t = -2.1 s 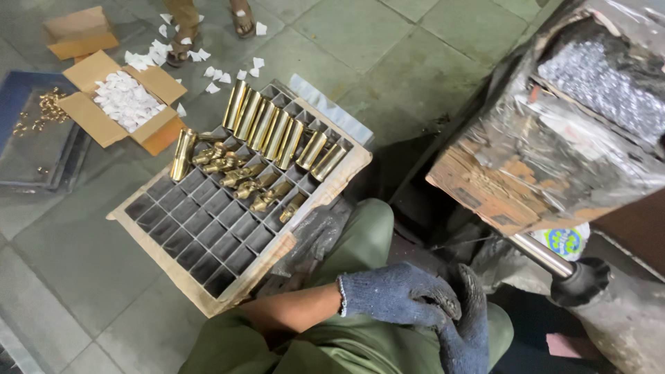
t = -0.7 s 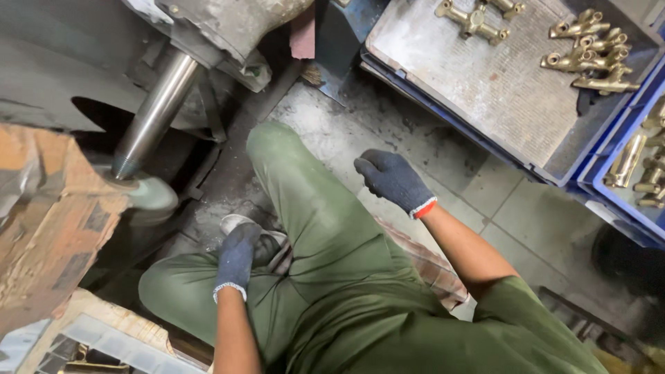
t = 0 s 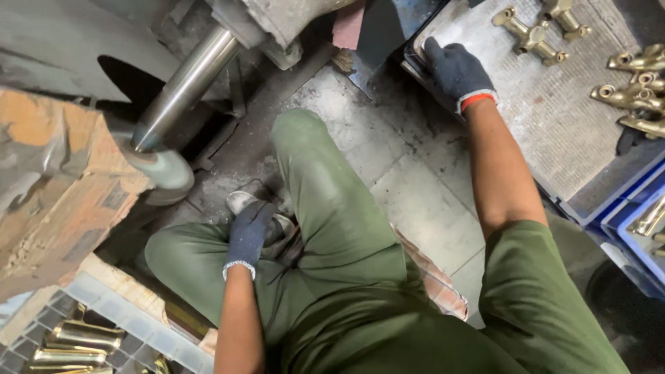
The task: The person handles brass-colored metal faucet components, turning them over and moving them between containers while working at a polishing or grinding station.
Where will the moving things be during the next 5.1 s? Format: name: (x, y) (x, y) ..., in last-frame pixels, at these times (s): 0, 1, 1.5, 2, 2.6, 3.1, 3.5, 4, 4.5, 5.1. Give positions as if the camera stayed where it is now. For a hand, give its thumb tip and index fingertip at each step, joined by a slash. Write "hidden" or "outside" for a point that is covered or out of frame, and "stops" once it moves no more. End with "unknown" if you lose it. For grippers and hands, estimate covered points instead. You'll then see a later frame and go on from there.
cross-shaped brass faucet body: (531, 38) (531, 38) (531, 38) (531, 38) (531, 38) (531, 38) (531, 38) (531, 38) (531, 38) (516, 76)
left hand: (269, 206)/(270, 202) (268, 207)/(265, 204) (233, 210)/(239, 191) (230, 213)/(233, 197) (225, 208)/(234, 189) (231, 208)/(223, 194) (231, 199)/(242, 179) (241, 206)/(240, 194) (212, 205)/(231, 211) (267, 192)/(273, 196)
right hand: (431, 57)/(429, 48) (444, 65)/(421, 45) (382, 104)/(386, 101) (238, 229)/(206, 209) (250, 232)/(222, 205) (249, 234)/(218, 205) (250, 202)/(230, 179) (254, 229)/(250, 226) (502, 72)/(513, 76) (514, 89)/(513, 90)

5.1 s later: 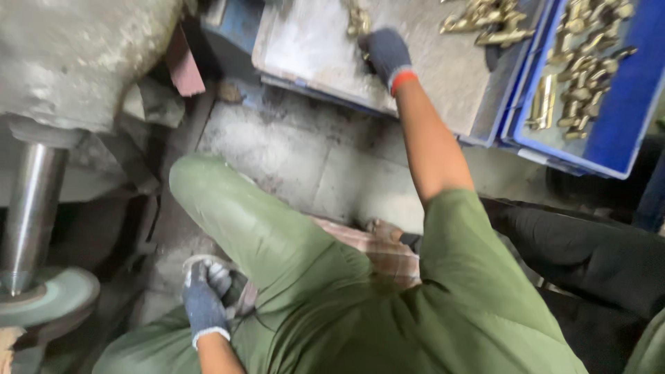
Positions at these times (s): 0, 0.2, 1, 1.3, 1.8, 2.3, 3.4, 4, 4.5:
cross-shaped brass faucet body: (359, 25) (357, 101) (171, 312) (164, 321) (107, 285) (111, 255) (129, 252) (126, 280) (141, 266)
left hand: (198, 262)/(208, 260) (191, 256)/(195, 248) outside/(132, 365) outside/(132, 369) (69, 362)/(82, 346) (87, 321)/(83, 322) (109, 268)/(110, 266) (66, 331)/(58, 312) (89, 365)/(81, 345)
right hand: (364, 39)/(365, 40) (371, 128)/(360, 122) (155, 309)/(149, 297) (136, 327)/(132, 320) (81, 281)/(85, 282) (90, 256)/(93, 254) (142, 292)/(142, 301) (135, 294)/(148, 303) (131, 262)/(117, 262)

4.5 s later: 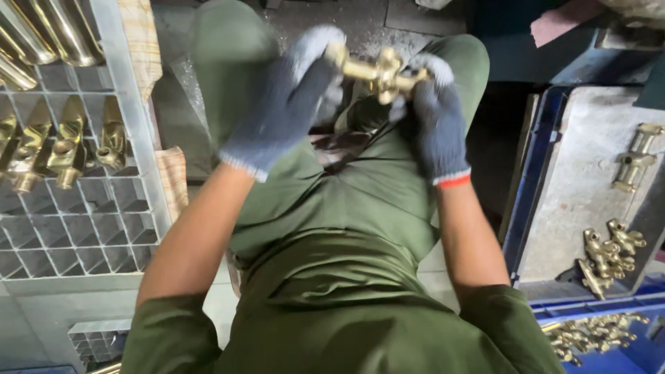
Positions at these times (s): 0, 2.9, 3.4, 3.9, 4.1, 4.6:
cross-shaped brass faucet body: (386, 76) (370, 106) (359, 31) (353, 37) (374, 98) (412, 127)
left hand: (334, 61)/(343, 41) (303, 111)/(309, 91) (295, 46)/(298, 31) (296, 71)/(297, 36) (308, 101)/(290, 54) (403, 139)/(413, 98)
right hand: (420, 81)/(412, 61) (428, 94)/(419, 78) (416, 23)/(414, 25) (417, 22)/(398, 30) (442, 91)/(432, 56) (423, 130)/(429, 79)

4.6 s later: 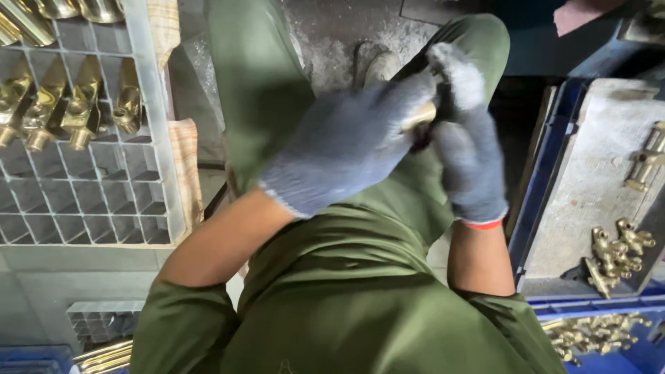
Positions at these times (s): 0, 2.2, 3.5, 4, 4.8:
cross-shaped brass faucet body: (420, 114) (355, 24) (376, 10) (375, 7) (384, 44)
right hand: (432, 119)/(442, 62) (378, 54)/(365, 53) outside unknown

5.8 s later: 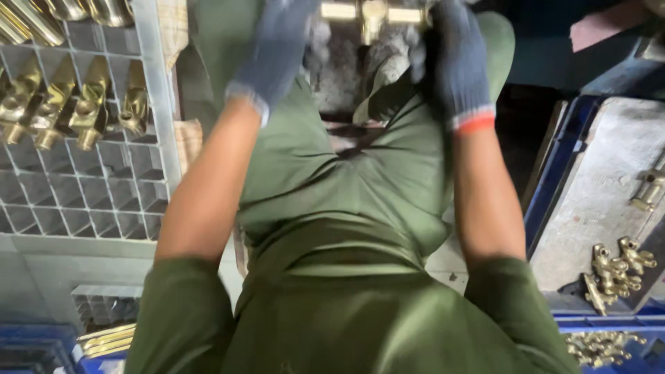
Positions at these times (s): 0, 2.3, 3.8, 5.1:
cross-shaped brass faucet body: (373, 16) (345, 26) (353, 20) (349, 32)
left hand: (314, 17)/(316, 0) (276, 23)/(281, 4) outside (291, 28)/(293, 17)

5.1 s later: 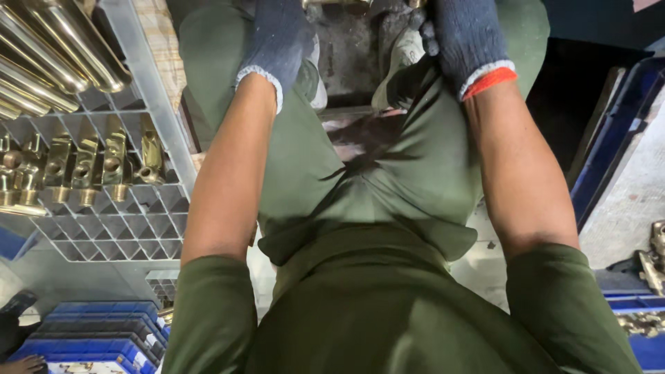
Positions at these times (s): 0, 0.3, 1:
cross-shaped brass faucet body: (359, 3) (359, 23) (363, 106)
right hand: outside/(423, 4) outside (440, 105)/(427, 90)

